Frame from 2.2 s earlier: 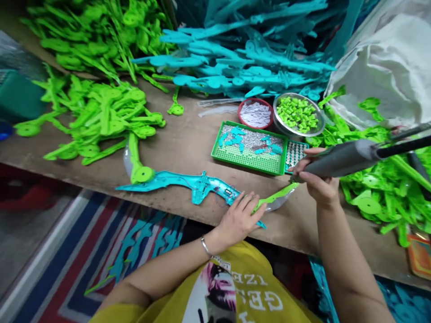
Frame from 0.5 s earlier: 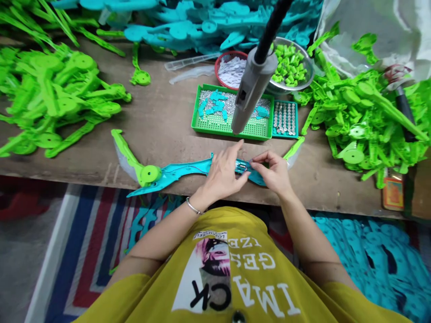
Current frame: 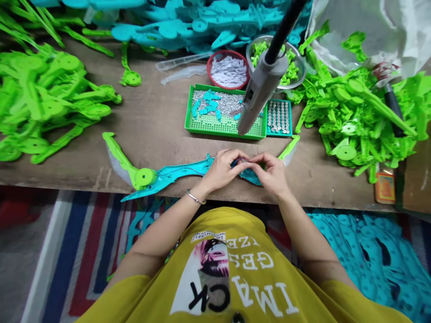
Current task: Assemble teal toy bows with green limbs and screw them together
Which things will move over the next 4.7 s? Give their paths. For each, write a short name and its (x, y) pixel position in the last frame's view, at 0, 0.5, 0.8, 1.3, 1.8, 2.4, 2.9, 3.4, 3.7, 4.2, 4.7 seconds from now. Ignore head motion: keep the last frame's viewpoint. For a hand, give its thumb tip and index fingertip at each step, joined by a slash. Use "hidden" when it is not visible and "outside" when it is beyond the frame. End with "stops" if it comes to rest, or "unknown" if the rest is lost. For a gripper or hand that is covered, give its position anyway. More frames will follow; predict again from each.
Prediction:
left hand: (251, 163)/(249, 161) (247, 164)/(245, 164) (248, 166)/(246, 167) (245, 163)/(246, 166) (246, 159)/(246, 159) (224, 170)/(228, 160) (200, 53)/(207, 50) outside (236, 8)/outside outside outside
right hand: (250, 163)/(250, 163) (250, 168)/(249, 169) (253, 174)/(250, 172) (251, 172)/(249, 172) (250, 171)/(247, 171) (250, 171)/(248, 170) (259, 166)/(257, 165) (290, 137)/(287, 133) (287, 108)/(284, 106) (287, 117)/(282, 117) (293, 103)/(287, 106)

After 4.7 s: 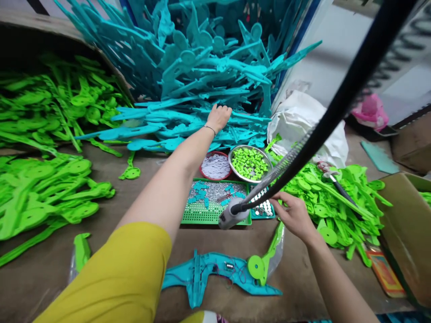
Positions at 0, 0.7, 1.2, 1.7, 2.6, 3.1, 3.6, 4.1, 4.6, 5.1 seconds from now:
teal bow cover shell: hidden hidden (111, 76) (81, 266) outside outside outside outside outside (174, 303)
small green peg: hidden hidden hidden hidden (182, 282) (177, 282) (184, 280) (189, 288) (113, 244) (81, 247)
right hand: (271, 200)/(267, 200) (275, 187)/(270, 186) (253, 169)/(253, 168) unknown

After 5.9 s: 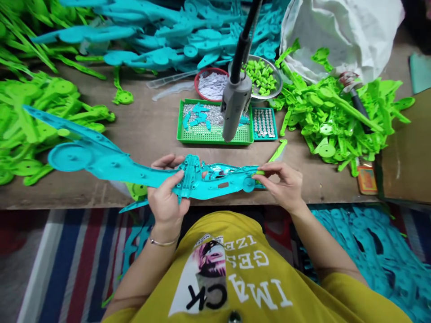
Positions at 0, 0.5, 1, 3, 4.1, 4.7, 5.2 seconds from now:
teal bow cover shell: (189, 178) (186, 178) (187, 179) (168, 130) stops
small green peg: (63, 133) (50, 135) (53, 137) hidden hidden hidden hidden
small green peg: (260, 172) (254, 171) (253, 174) (220, 122) stops
left hand: (183, 170)/(171, 159) (181, 170)/(169, 160) (184, 171)/(173, 170) (147, 139)/(138, 138) (220, 175)/(225, 178) (223, 177)/(227, 179) (224, 178)/(229, 179)
right hand: (255, 176)/(259, 172) (257, 176)/(259, 171) (256, 177)/(260, 179) (261, 175)/(257, 171) (246, 177)/(243, 174) (237, 179)/(241, 182) (240, 178)/(239, 180)

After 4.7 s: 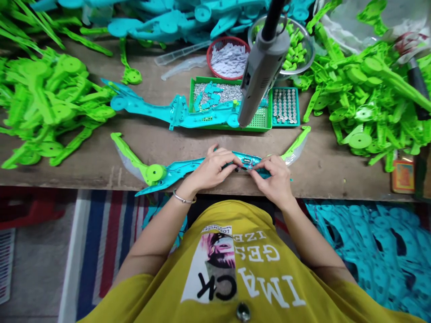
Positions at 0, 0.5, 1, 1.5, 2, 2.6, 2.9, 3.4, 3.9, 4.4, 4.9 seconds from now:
left hand: (236, 165)/(241, 168) (238, 166)/(243, 168) (237, 171)/(244, 144) (225, 154)/(228, 149) (215, 152)/(217, 148) (221, 160)/(219, 161) (213, 165)/(227, 152) (228, 165)/(232, 164) (228, 162)/(227, 161) (226, 160)/(226, 163) (227, 159)/(224, 138)
right hand: (251, 169)/(255, 172) (254, 168)/(253, 169) (254, 159)/(252, 161) (254, 164)/(251, 159) (249, 160)/(250, 163) (224, 169)/(218, 159) (230, 173)/(221, 167) (237, 173)/(229, 169) (234, 155)/(237, 148) (227, 158)/(230, 148) (233, 158)/(225, 153)

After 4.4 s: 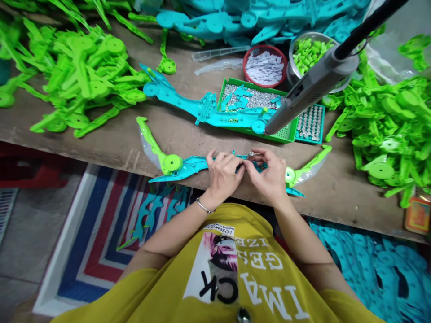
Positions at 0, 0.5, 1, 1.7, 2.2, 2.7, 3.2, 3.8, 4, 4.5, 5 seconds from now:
left hand: (243, 163)/(243, 167) (244, 162)/(247, 142) (243, 163)/(243, 147) (242, 168)/(248, 167) (242, 183)/(245, 166) (242, 186)/(245, 168) (243, 188)/(245, 167) (244, 185)/(247, 167) (244, 184)/(248, 165) (242, 183)/(250, 166) (242, 183)/(250, 168)
right hand: (246, 161)/(251, 152) (252, 162)/(245, 157) (251, 161)/(246, 160) (252, 160)/(247, 161) (246, 160)/(244, 158) (245, 160)/(248, 164) (240, 160)/(237, 164) (247, 159)/(250, 154) (249, 158)/(251, 150) (289, 164)/(285, 163) (260, 169)/(257, 169)

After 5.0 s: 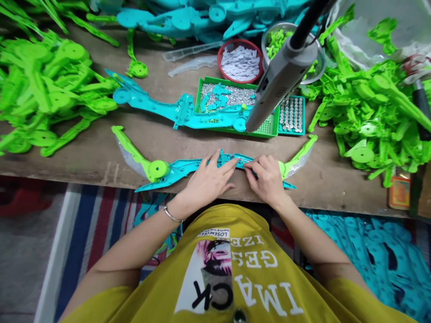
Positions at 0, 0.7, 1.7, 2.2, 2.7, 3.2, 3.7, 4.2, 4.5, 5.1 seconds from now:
teal bow cover shell: (184, 110) (184, 110) (184, 110) (184, 110) (184, 110) (184, 110) (184, 110) (184, 110) (184, 115) (175, 114)
right hand: (246, 168)/(244, 168) (260, 173)/(258, 169) (256, 162)/(254, 161) (258, 162)/(252, 162) (258, 170)/(255, 168) (261, 169)/(259, 168) (267, 167)/(265, 167) (258, 159)/(253, 160) (210, 132)/(198, 108) (196, 123)/(186, 112)

